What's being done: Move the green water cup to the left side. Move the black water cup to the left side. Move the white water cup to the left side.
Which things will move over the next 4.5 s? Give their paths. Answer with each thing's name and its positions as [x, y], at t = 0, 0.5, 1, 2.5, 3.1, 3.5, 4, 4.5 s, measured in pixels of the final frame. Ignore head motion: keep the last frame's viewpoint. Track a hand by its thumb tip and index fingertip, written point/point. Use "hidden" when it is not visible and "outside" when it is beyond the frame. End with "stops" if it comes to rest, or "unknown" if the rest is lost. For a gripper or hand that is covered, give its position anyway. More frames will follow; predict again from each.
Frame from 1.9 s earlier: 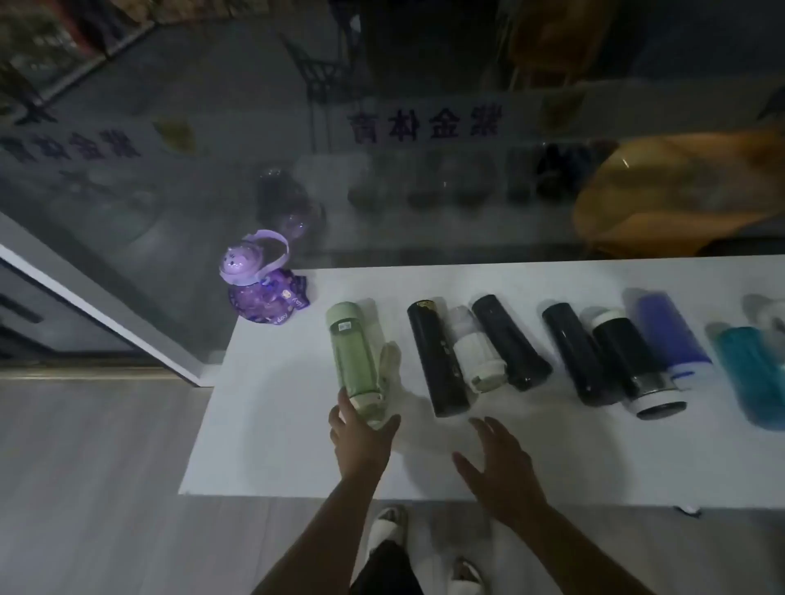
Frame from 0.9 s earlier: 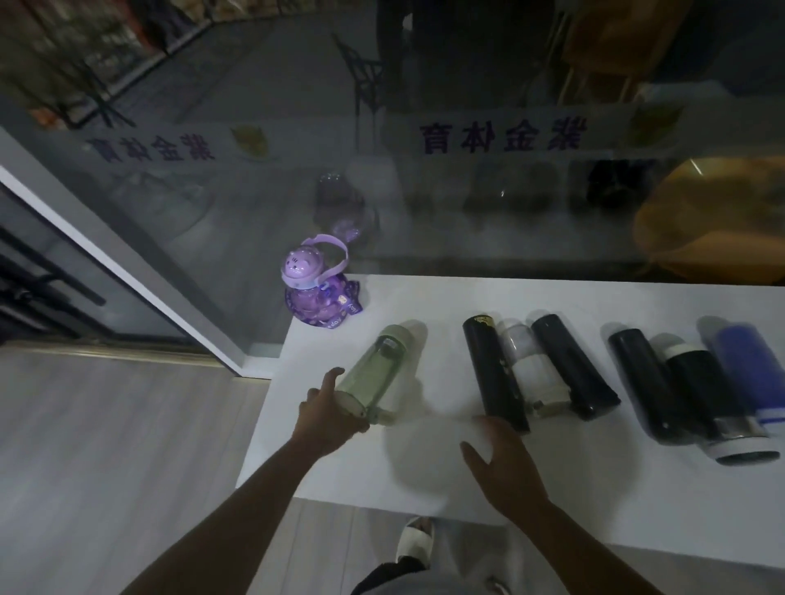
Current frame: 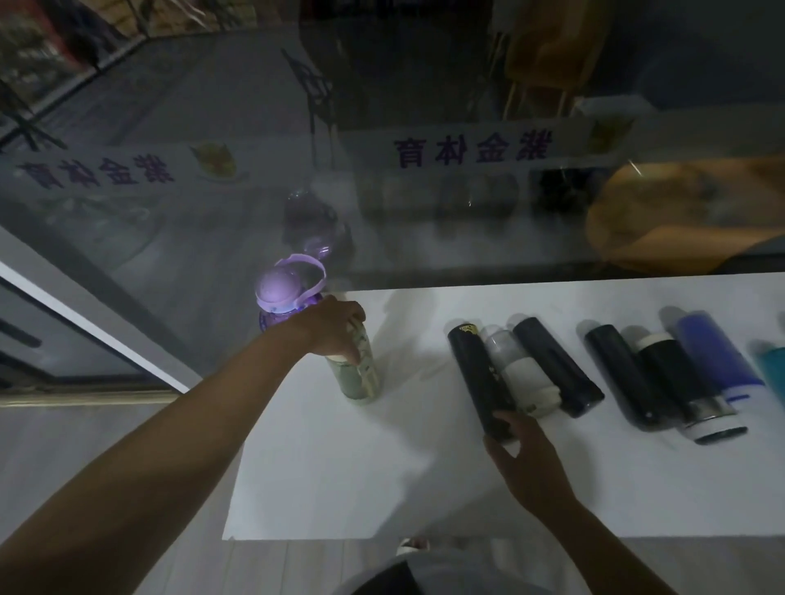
tall black thermos with gold print: [482, 380] [482, 380] [484, 375] [434, 372] [421, 366] stops
clear cup with off-white lid: [521, 372] [521, 372] [521, 372] [521, 372] [521, 372] [507, 368] [495, 372] [486, 389]
left hand: [360, 362]/[362, 318] [492, 385]/[453, 331] [539, 422]/[488, 408] [439, 374]/[435, 334] [506, 454]/[482, 404] [465, 488]/[430, 439] [462, 496]/[440, 442] [479, 518]/[468, 459]
right hand: [485, 439]/[494, 413] [548, 442]/[559, 422] [590, 432]/[591, 405] [556, 414]/[550, 395] [518, 412]/[538, 366] [503, 412]/[523, 365] [481, 394]/[485, 352] [474, 388]/[481, 348]

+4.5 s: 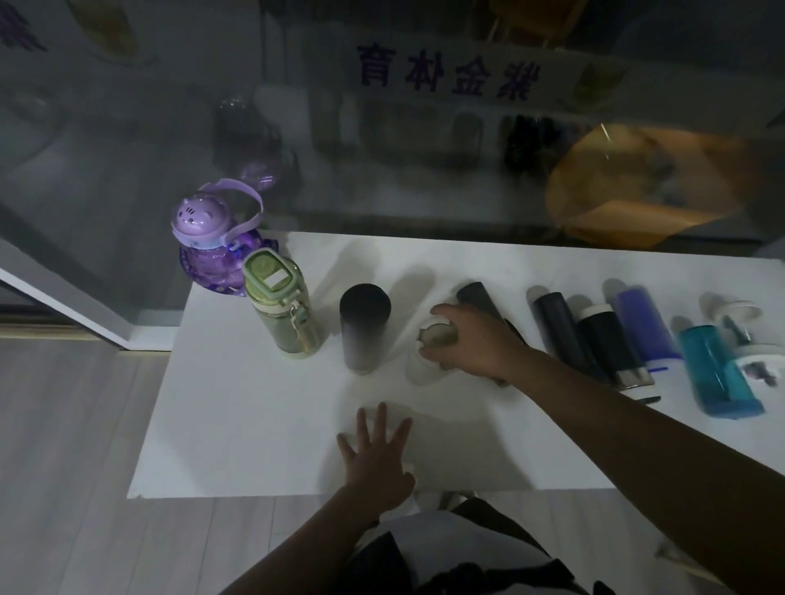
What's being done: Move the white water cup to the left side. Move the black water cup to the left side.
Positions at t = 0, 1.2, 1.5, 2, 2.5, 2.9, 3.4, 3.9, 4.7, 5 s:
black cup with carry strap: [483, 305] [483, 320] [498, 294] [465, 286] [476, 287] [470, 278] stops
smoky black plastic cup: [565, 334] [565, 334] [565, 334] [565, 334] [565, 334] [552, 336] [549, 347] [525, 336] stops
left hand: [412, 474]/[407, 416] [540, 359]/[500, 321] [550, 308]/[517, 271] [514, 277]/[503, 253] [524, 270]/[509, 222] [522, 425]/[523, 381] [482, 451]/[475, 400] [480, 460]/[477, 404] [661, 417]/[604, 370] [685, 383]/[627, 374]
right hand: [421, 349]/[432, 306] [638, 386]/[630, 356] [626, 379]/[625, 346] [624, 397]/[629, 368] [590, 394]/[613, 358] [546, 378]/[580, 338] [560, 375]/[573, 348] [532, 340]/[535, 310] [706, 385]/[711, 359] [724, 412]/[730, 382]

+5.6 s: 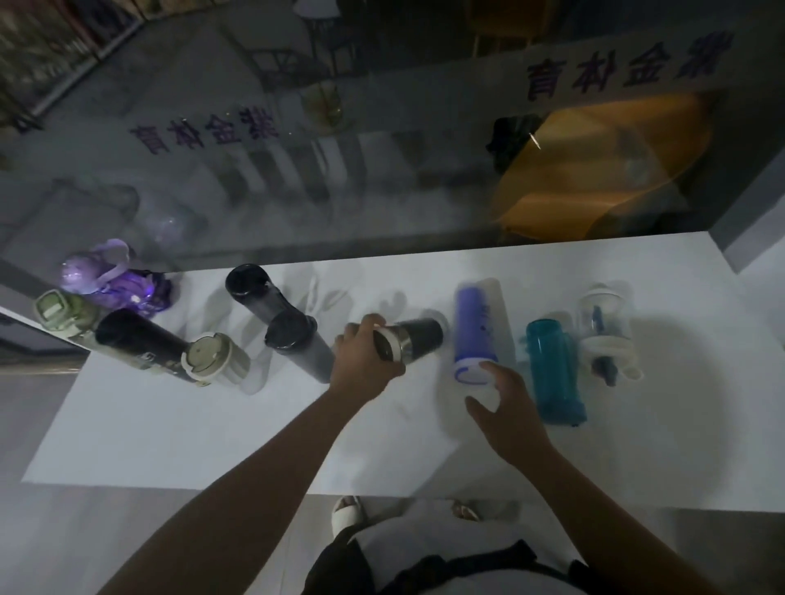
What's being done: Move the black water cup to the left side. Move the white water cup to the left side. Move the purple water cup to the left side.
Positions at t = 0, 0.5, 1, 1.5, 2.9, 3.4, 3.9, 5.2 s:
black thermos with white and steel bands: [408, 340] [380, 320] [379, 325] [368, 320] stops
purple tumbler: [473, 332] [473, 332] [473, 332] [470, 325] [433, 341] [439, 342] stops
teal blue water cup: [554, 372] [554, 372] [554, 372] [554, 372] [554, 372] [554, 372] [552, 371] [519, 324]
left hand: [400, 366]/[384, 324] [379, 319]/[383, 284] [384, 329]/[386, 271] [381, 457]/[351, 402] [374, 474]/[384, 419] [446, 464]/[455, 415] [597, 411]/[530, 383] [550, 326]/[537, 287]
right hand: [464, 396]/[480, 363] [490, 411]/[507, 378] [471, 408]/[492, 375] [445, 361]/[492, 340] [418, 347]/[430, 299] [532, 307]/[563, 283] [629, 403]/[655, 376] [663, 391]/[673, 366]

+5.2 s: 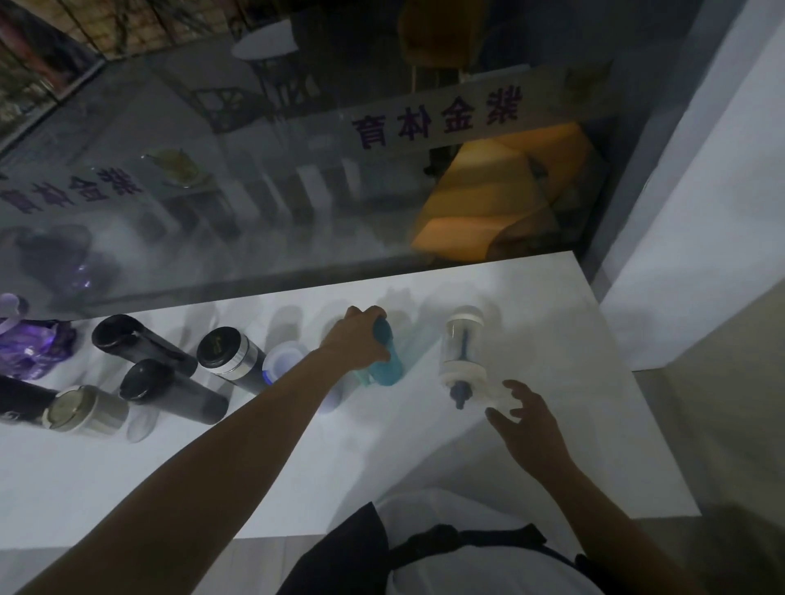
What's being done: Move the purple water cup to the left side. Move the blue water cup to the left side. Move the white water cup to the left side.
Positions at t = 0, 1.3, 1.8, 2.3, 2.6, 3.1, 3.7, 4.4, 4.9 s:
light green water bottle: outside outside outside outside outside outside outside outside [8, 327]
left hand: [388, 356]/[383, 319] [362, 491]/[337, 441] [359, 503]/[338, 448] [278, 520]/[281, 469] [65, 583]/[40, 528] outside outside outside outside
right hand: [488, 411]/[503, 386] [439, 369]/[451, 349] [419, 379]/[439, 357] [291, 403]/[311, 357] [39, 570]/[65, 496] outside outside outside outside

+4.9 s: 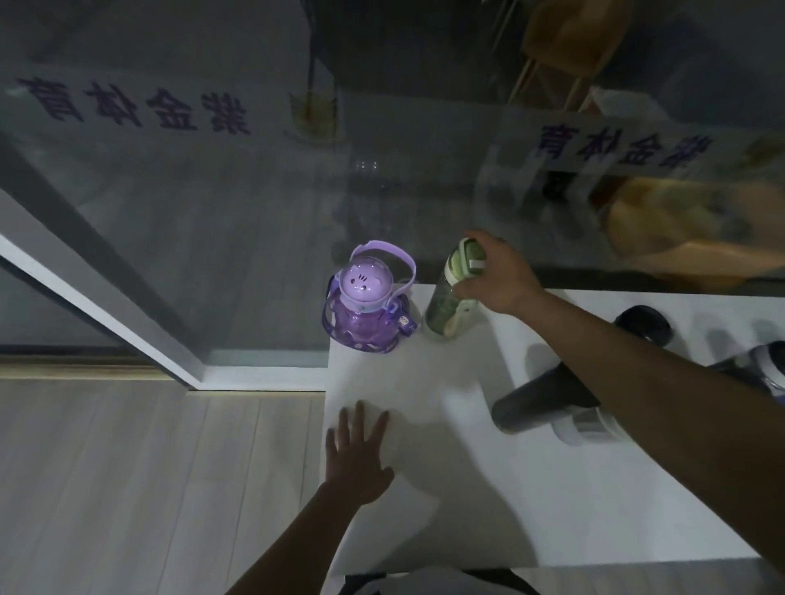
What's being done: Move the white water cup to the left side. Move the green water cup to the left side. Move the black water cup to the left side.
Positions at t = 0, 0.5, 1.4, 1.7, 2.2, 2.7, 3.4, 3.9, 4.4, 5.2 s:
tall black thermos with gold print: [542, 400] [542, 400] [542, 400] [542, 400] [548, 365] [518, 296] stops
black cup with carry strap: [642, 329] [642, 329] [642, 329] [642, 329] [642, 329] [642, 329] [642, 329] [629, 339] [591, 319] [570, 305]
left hand: [393, 466]/[384, 408] [392, 477]/[388, 418] [413, 452]/[402, 401] [444, 444]/[418, 392] [454, 471]/[429, 420] [450, 481]/[430, 427] [459, 474]/[437, 421] [492, 468]/[470, 414] [494, 464]/[475, 412] [511, 483]/[483, 431]
right hand: [453, 291]/[465, 234] [449, 288]/[458, 231] [530, 305]/[539, 266] [572, 418]/[565, 345] [576, 360]/[564, 313] [533, 291]/[527, 252] [545, 288]/[548, 237] [649, 342]/[665, 305] [610, 320]/[607, 280] [587, 304]/[580, 266]

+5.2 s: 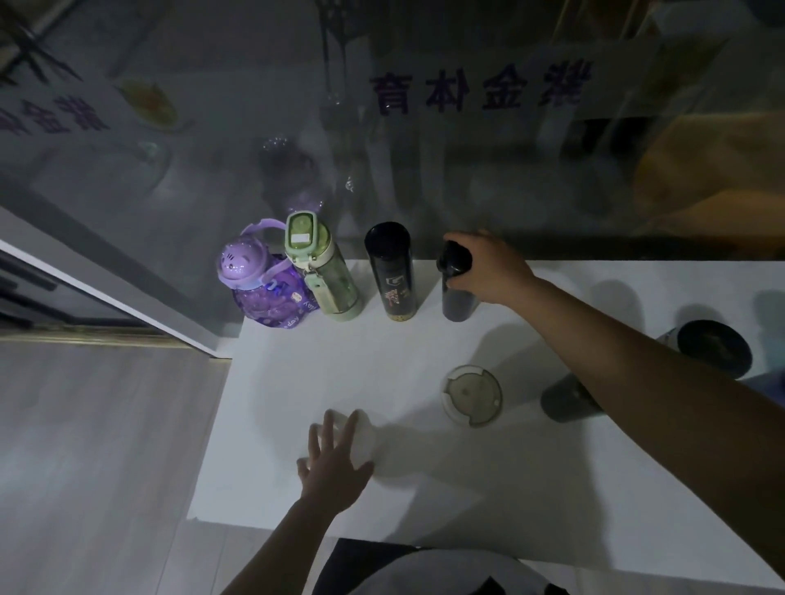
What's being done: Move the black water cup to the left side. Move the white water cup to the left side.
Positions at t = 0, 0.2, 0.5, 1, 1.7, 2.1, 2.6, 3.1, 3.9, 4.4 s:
clear cup with off-white lid: [471, 395] [471, 395] [471, 395] [471, 395] [530, 298] [528, 289] [530, 286] [537, 286] stops
smoky black plastic cup: [570, 397] [570, 397] [570, 397] [570, 397] [570, 397] [570, 397] [570, 397] [599, 386] [645, 290] [633, 291]
left hand: [373, 461]/[355, 409] [373, 457]/[355, 408] [372, 439]/[353, 391] [384, 433]/[370, 384] [400, 433]/[389, 387] [416, 433]/[396, 388] [432, 435]/[408, 389] [459, 427]/[443, 380] [465, 444]/[449, 394] [489, 469]/[460, 419]
right hand: [448, 280]/[448, 237] [447, 283]/[447, 236] [442, 290]/[456, 230] [430, 427]/[460, 357] [522, 323]/[526, 264] [533, 303]/[530, 252] [525, 300]/[535, 240] [564, 401]/[579, 337] [632, 291]/[634, 249] [611, 288]/[604, 248]

